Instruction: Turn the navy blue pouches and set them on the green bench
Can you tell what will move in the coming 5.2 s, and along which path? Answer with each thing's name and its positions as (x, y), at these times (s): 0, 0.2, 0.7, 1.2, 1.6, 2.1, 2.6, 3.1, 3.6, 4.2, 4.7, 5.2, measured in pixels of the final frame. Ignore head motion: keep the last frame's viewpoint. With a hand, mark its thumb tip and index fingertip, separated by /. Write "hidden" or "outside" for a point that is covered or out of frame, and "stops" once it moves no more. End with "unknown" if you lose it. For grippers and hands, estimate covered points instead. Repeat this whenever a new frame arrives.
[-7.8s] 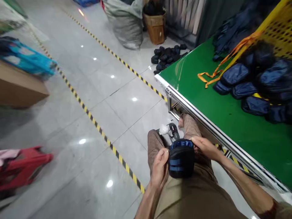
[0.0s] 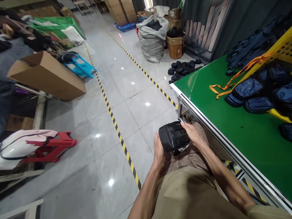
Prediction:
navy and black pouch: (173, 137) (175, 151) (187, 157) (188, 158) (188, 159) (188, 158) (191, 156) (194, 159) (196, 159) (194, 153) hidden hidden
navy pouch with blue straps: (234, 100) (234, 100) (234, 100) (234, 100) (234, 100) (234, 100) (234, 100) (234, 100) (234, 100) (234, 100) (235, 98) (225, 105)
right hand: (180, 123)/(181, 131) (173, 131)/(178, 135) (188, 146)/(184, 142) unknown

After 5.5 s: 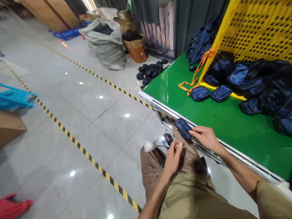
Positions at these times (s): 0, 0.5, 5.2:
navy pouch with blue straps: (184, 129) (178, 147) (148, 158)
left hand: (182, 143)/(183, 145) (180, 147)/(181, 151) (128, 149)/(135, 151)
right hand: (190, 131)/(190, 132) (179, 145)/(182, 148) (150, 136)/(151, 138)

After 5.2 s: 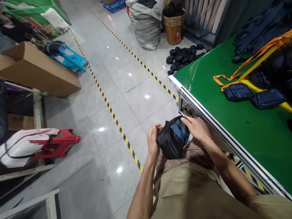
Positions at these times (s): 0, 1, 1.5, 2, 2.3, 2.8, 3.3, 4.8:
navy pouch with blue straps: (173, 137) (191, 159) (193, 161) (195, 159) (196, 164) (193, 156) (201, 46) hidden
navy pouch with blue straps: (238, 92) (238, 92) (238, 92) (238, 92) (238, 92) (238, 92) (238, 92) (200, 138)
left hand: (158, 124)/(161, 127) (181, 151)/(181, 155) (180, 147)/(177, 154) (182, 144)/(182, 144) (192, 149)/(189, 151) (184, 144)/(187, 142) (178, 141)/(177, 140) (204, 147)/(200, 149)
right hand: (179, 119)/(177, 122) (194, 146)/(189, 146) (201, 146)/(200, 149) (202, 142)/(203, 147) (202, 152)/(203, 147) (200, 143)/(196, 141) (223, 85)/(231, 75) (205, 136)/(202, 141)

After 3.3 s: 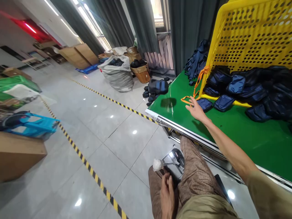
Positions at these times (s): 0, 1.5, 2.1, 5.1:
navy pouch with blue straps: (204, 105) (191, 161) (193, 158) (168, 162)
left hand: (171, 176)/(170, 174) (194, 171)/(193, 176) (191, 178)/(196, 171) (154, 156)/(157, 162)
right hand: (187, 107)/(189, 98) (190, 159)/(191, 165) (195, 154)/(196, 148) unknown

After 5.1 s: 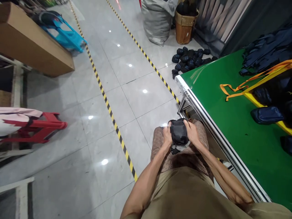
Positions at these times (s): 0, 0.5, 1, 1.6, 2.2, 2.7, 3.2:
navy pouch with blue straps: (179, 132) (177, 130) (180, 136) (193, 164) (185, 158) (182, 157) (191, 167)

